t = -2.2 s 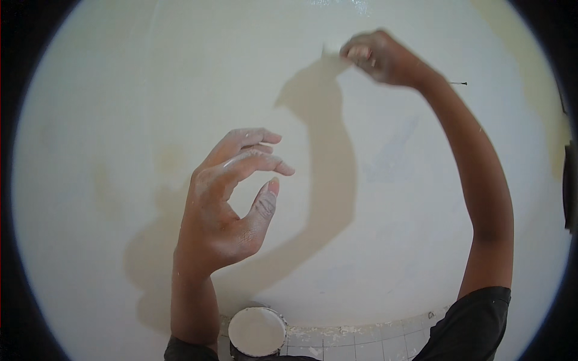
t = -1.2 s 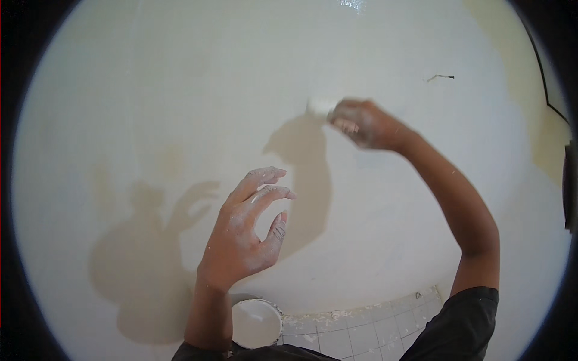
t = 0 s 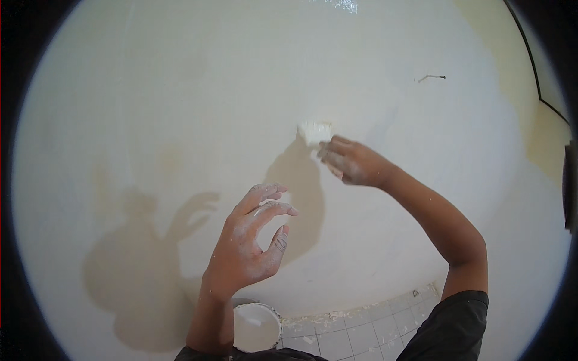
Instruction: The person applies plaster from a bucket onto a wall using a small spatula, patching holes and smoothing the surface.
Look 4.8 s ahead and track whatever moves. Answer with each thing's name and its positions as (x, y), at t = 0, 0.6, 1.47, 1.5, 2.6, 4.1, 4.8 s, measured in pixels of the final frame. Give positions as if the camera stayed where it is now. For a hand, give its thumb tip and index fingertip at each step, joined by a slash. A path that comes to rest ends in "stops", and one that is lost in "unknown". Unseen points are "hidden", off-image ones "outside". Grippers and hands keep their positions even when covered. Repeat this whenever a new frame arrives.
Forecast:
flat paintbrush coated in white: (321, 141) (343, 11) (346, 113) (350, 101) (331, 101) (303, 88) outside
left hand: (281, 229)/(291, 215) (269, 239)/(277, 225) (275, 219)/(288, 200) (277, 218)/(291, 199) (264, 232)/(277, 215) (254, 227)/(266, 208) (251, 222)/(266, 201)
right hand: (332, 161)/(322, 154) (352, 16)/(345, 9) (366, 129)/(350, 119) (369, 116)/(354, 106) (345, 119)/(332, 109) (321, 95)/(311, 92) outside

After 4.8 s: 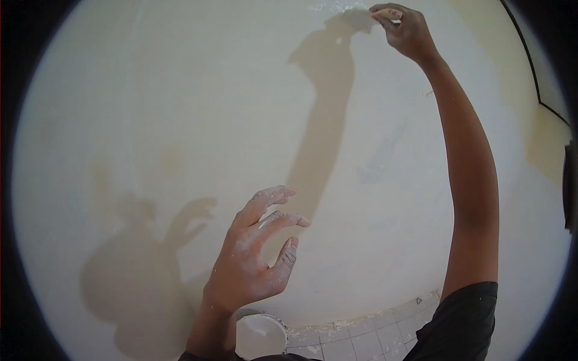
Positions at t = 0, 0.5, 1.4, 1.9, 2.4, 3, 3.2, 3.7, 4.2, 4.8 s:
flat paintbrush coated in white: (368, 17) (359, 36) (347, 91) (359, 21) (311, 126) outside (337, 27) (319, 139) outside (334, 140)
left hand: (286, 242)/(301, 225) (289, 244)/(302, 229) (289, 244)/(302, 228) (285, 245)/(297, 227) (282, 242)/(293, 221) (279, 246)/(292, 226) (279, 248)/(292, 228) (285, 251)/(296, 233) (292, 250)/(305, 221) (296, 253)/(310, 210)
right hand: (375, 17)/(370, 13) (366, 53)/(358, 36) (360, 93)/(350, 85) (367, 24)/(361, 20) (324, 133)/(316, 130) outside (346, 30)/(340, 23) (330, 144)/(322, 141) (369, 1)/outside (347, 151)/(338, 143)

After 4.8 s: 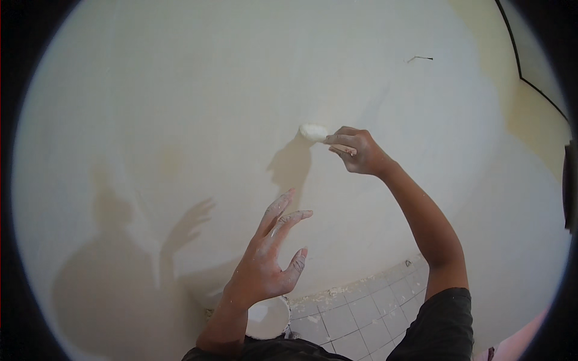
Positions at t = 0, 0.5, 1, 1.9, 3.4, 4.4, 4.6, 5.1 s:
flat paintbrush coated in white: (323, 137) (365, 31) (350, 37) (335, 21) (337, 29) outside (342, 27) (286, 252)
left hand: (300, 253)/(308, 217) (299, 253)/(308, 220) (292, 253)/(301, 222) (292, 249)/(299, 219) (292, 249)/(298, 223) (296, 251)/(306, 225) (294, 254)/(304, 228) (274, 282)/(279, 267)
right hand: (336, 147)/(327, 140) (376, 31)/(371, 27) (364, 43)/(356, 37) (355, 17)/(345, 16) (352, 30)/(342, 29) (368, 5)/outside (355, 49)/(343, 33) (299, 255)/(293, 249)

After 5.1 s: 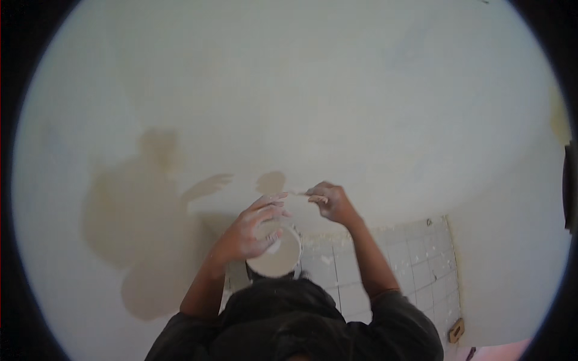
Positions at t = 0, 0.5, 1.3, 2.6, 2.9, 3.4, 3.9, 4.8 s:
flat paintbrush coated in white: (302, 194) (283, 254) (272, 248) (268, 257) (281, 251) (291, 227) (281, 241) (284, 251)
left hand: (278, 231)/(286, 214) (258, 255)/(261, 244) (247, 279)/(249, 269) (254, 265)/(257, 258) (262, 246)/(267, 241) (289, 259)/(292, 260) (281, 277)/(280, 269) (294, 292)/(289, 284)
right hand: (315, 200)/(309, 193) (287, 253)/(288, 252) (273, 251)/(272, 252) (274, 259)/(271, 259) (291, 258)/(285, 256) (310, 241)/(300, 239) (290, 249)/(285, 244) (298, 253)/(293, 255)

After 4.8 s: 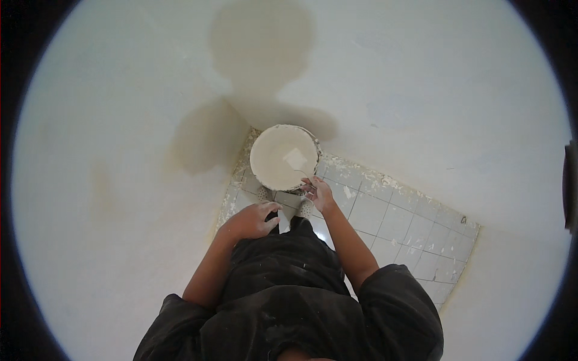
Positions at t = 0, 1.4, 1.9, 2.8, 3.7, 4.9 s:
flat paintbrush coated in white: (299, 167) (394, 87) hidden hidden hidden hidden
left hand: (279, 220)/(280, 208) (281, 118)/(299, 98) unknown
right hand: (313, 176)/(306, 175) (391, 121)/(388, 111) unknown

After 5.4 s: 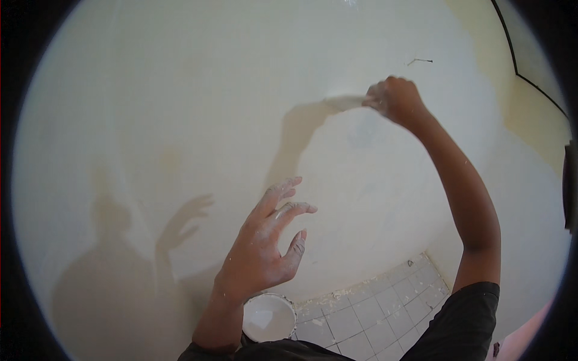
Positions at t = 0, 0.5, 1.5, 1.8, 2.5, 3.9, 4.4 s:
flat paintbrush coated in white: (353, 101) (365, 9) outside (362, 10) (339, 1) outside (337, 129)
left hand: (298, 237)/(312, 212) (296, 222)/(307, 197) (274, 206)/(282, 180) (297, 130)/(316, 82) (259, 105)/(274, 60) (277, 168)/(290, 128) (291, 192)/(305, 156)
right hand: (366, 104)/(371, 98) (379, 14)/(389, 15) outside (372, 14)/(388, 18) (354, 2)/(364, 0) outside/(390, 5) (352, 131)/(361, 128)

